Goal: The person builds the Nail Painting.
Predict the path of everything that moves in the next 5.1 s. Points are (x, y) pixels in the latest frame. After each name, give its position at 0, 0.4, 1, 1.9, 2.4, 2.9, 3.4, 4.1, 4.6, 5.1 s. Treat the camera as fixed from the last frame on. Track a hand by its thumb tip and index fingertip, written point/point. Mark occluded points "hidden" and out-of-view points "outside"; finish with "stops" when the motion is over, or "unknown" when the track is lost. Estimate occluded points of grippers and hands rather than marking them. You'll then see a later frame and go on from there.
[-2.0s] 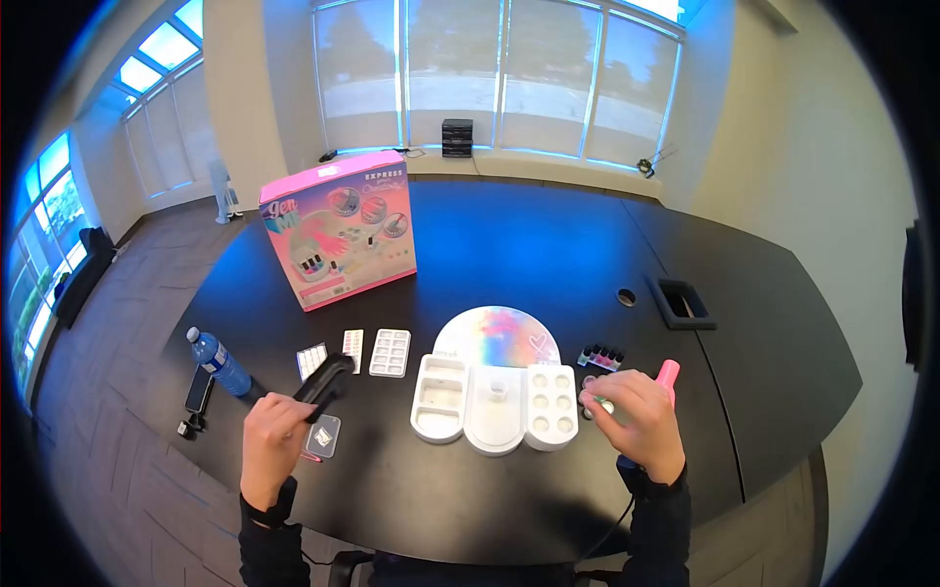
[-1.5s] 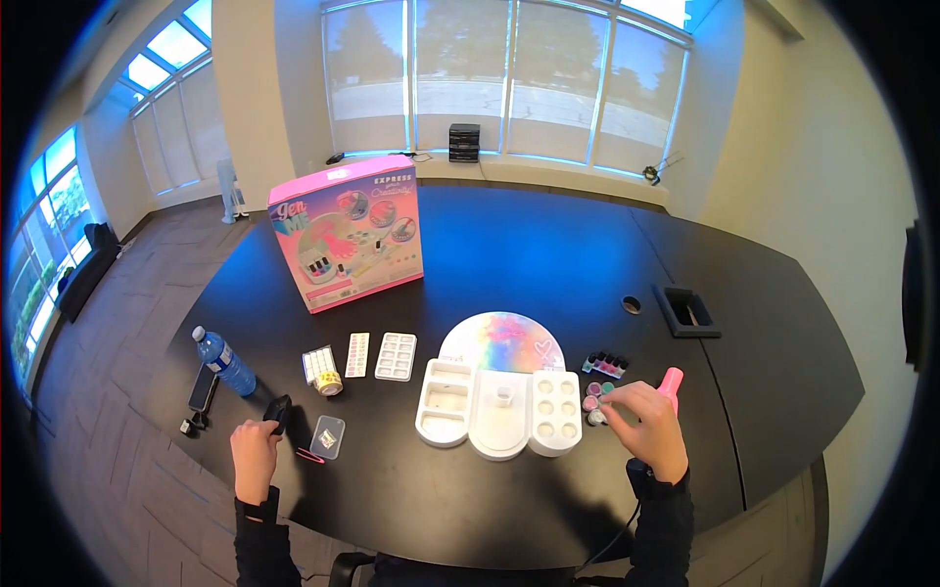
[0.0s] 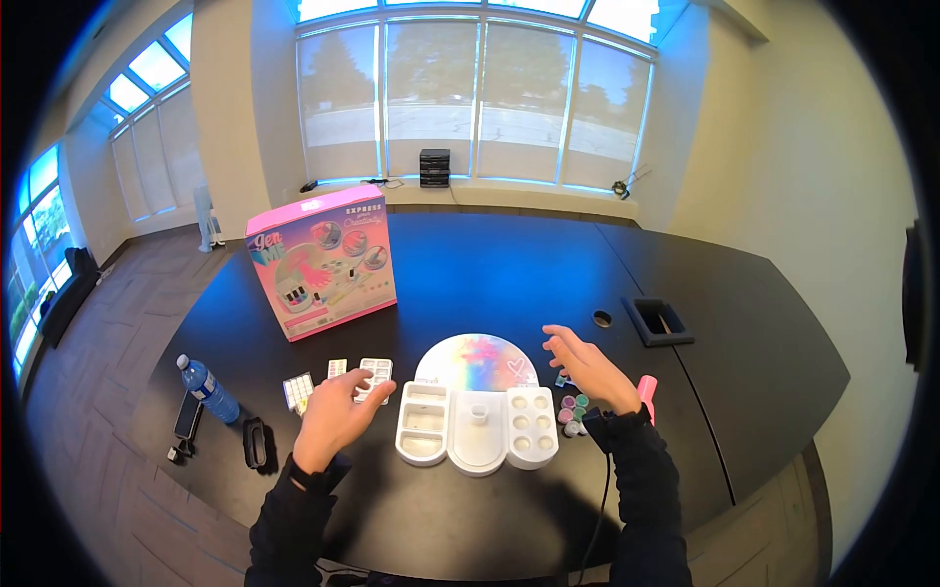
holographic semicircular mirror panel: (476, 362) (476, 362) (476, 362) (475, 352) (476, 333) (482, 349) (480, 358) stops
left hand: (391, 383)/(368, 376) (419, 318)/(412, 349) (420, 310)/(415, 343) (415, 312)/(418, 346) (404, 318)/(410, 328) (404, 350)/(415, 349) (405, 359)/(413, 358) (408, 363)/(413, 361) (408, 365)/(412, 363) (407, 377)/(405, 366)
right hand: (549, 338)/(547, 329) (535, 313)/(536, 322) (516, 330)/(526, 342) (515, 326)/(520, 345) (537, 327)/(540, 326) (547, 354)/(550, 345) (542, 366)/(546, 361) (542, 371)/(545, 364) (541, 375)/(545, 371) (581, 380)/(584, 368)

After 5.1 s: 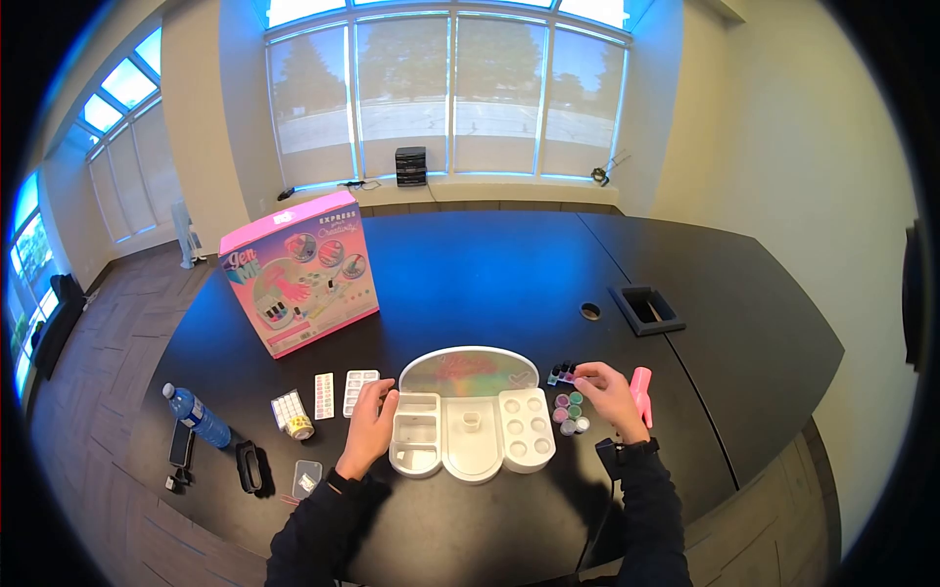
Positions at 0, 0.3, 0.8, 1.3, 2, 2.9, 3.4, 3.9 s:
pink plastic practice hand: (640, 398) (640, 398) (633, 404) (632, 402) (630, 390) (514, 411) (483, 418) (474, 421)
left hand: (395, 390)/(392, 378) (398, 405)/(391, 386) (402, 425)/(391, 397) (395, 431)/(385, 400) (404, 438)/(394, 404) (472, 458)/(471, 408) (472, 459)/(470, 406) (462, 457)/(461, 409)
right hand: (574, 379)/(576, 366) (619, 386)/(628, 369) (618, 418)/(640, 391) (611, 422)/(637, 391) (610, 411)/(639, 377) (503, 451)/(522, 390) (484, 452)/(490, 397) (489, 440)/(483, 407)

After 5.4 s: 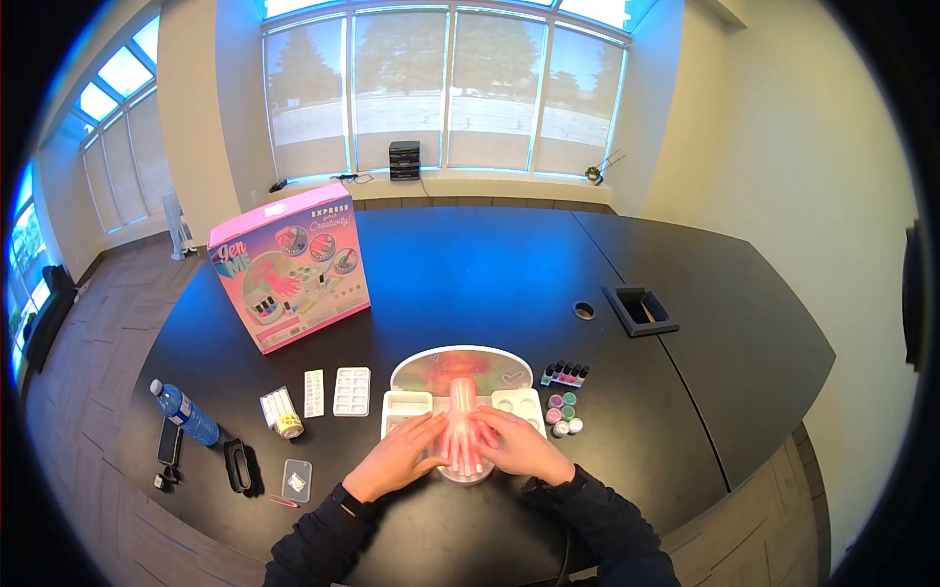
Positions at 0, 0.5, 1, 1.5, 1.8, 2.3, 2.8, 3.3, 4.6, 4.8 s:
wide white tray of false nails: (351, 390) (351, 390) (351, 390) (351, 390) (351, 390) (351, 390) (356, 393) (359, 382) (406, 387) (407, 388)
left hand: (447, 460)/(445, 415) (456, 463)/(454, 410) (461, 454)/(457, 407) (446, 441)/(444, 404) (394, 416)/(394, 392) (349, 414)/(350, 364) (351, 418)/(358, 363) (360, 412)/(366, 338) (379, 385)/(415, 363) (384, 386)/(420, 366)
right hand: (473, 441)/(472, 411) (473, 446)/(470, 412) (474, 446)/(471, 412) (487, 436)/(487, 403) (512, 427)/(513, 399) (555, 419)/(557, 400) (565, 424)/(567, 403) (562, 425)/(562, 408) stops

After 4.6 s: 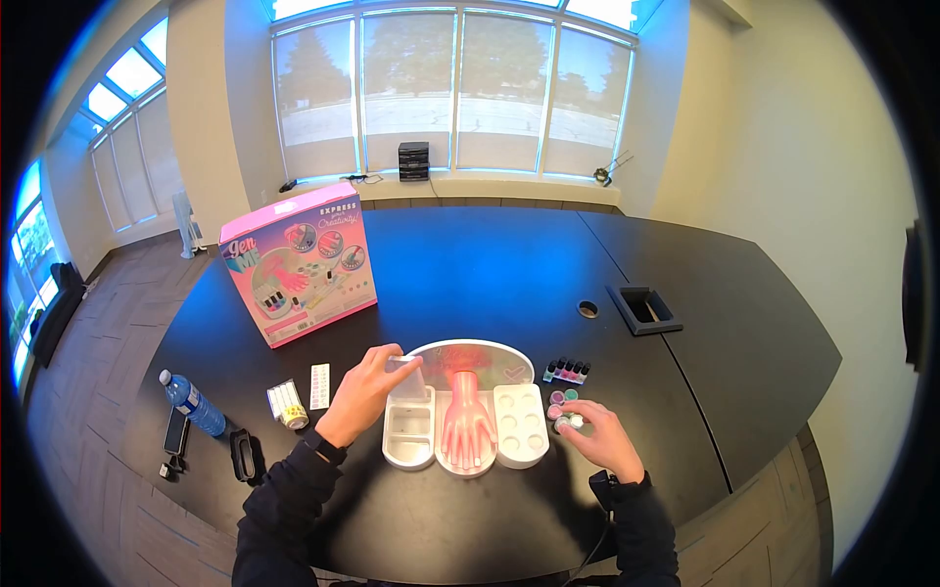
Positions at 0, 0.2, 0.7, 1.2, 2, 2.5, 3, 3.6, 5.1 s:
narrow card of pink nails: (319, 386) (319, 386) (319, 386) (319, 386) (319, 386) (319, 386) (319, 386) (319, 385) (385, 386)
left hand: (382, 377)/(418, 356) (387, 377)/(422, 358) (394, 380)/(421, 358) (396, 376)/(411, 361) (393, 367)/(396, 352) (342, 376)/(345, 337) (320, 402)/(323, 350) (320, 397)/(324, 346) (371, 374)/(371, 367)

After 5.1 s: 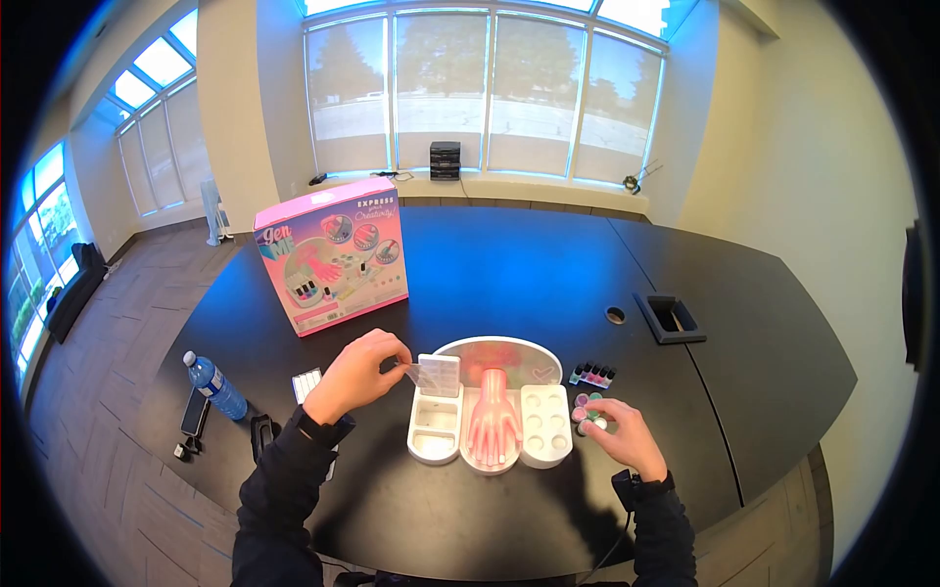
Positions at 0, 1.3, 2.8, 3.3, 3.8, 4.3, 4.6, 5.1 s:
small clear pack of nails: (305, 384) (305, 384) (308, 386) (304, 380) (305, 368) (367, 368) (411, 376) (441, 375)
left hand: (404, 366)/(404, 359) (427, 361)/(426, 357) (304, 398)/(303, 369) (299, 382)/(296, 363) (294, 363)/(296, 356) (351, 367)/(353, 357) (396, 375)/(396, 367) (431, 381)/(432, 375)
right hand: (585, 421)/(587, 407) (589, 429)/(585, 411) (597, 431)/(598, 411) (598, 435)/(601, 415) (600, 437)/(603, 417) (598, 430)/(601, 411) stops

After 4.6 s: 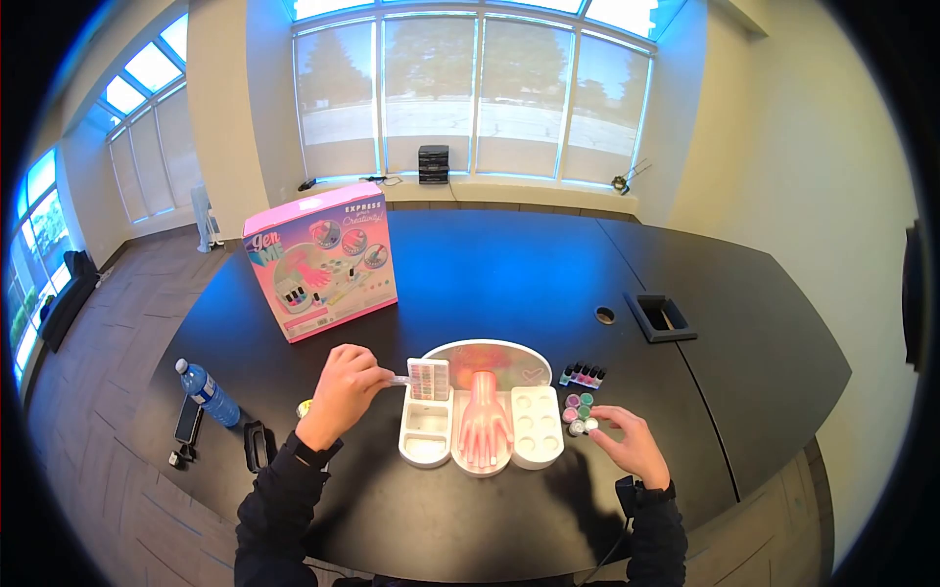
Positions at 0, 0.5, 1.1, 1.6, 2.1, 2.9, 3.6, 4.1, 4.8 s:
small clear pack of nails: (399, 380) (430, 379) (431, 384) stops
gold sticker roll: (305, 409) (305, 409) (305, 409) (305, 409) (305, 409) (309, 411) (340, 405) (400, 411) (430, 417)
left hand: (386, 379)/(386, 371) (421, 385)/(421, 379) (424, 385)/(424, 380) (425, 386)/(422, 383) (403, 394)/(400, 385) (311, 416)/(308, 398) (338, 411)/(340, 395) (393, 418)/(398, 400) (423, 424)/(425, 410)
right hand: (592, 428)/(592, 409) (588, 426)/(590, 408) (585, 424)/(587, 406) (588, 423)/(589, 405) (589, 423)/(591, 405) (591, 423)/(593, 407) (593, 424)/(595, 408) (592, 423)/(594, 406) (603, 394)/(605, 374)

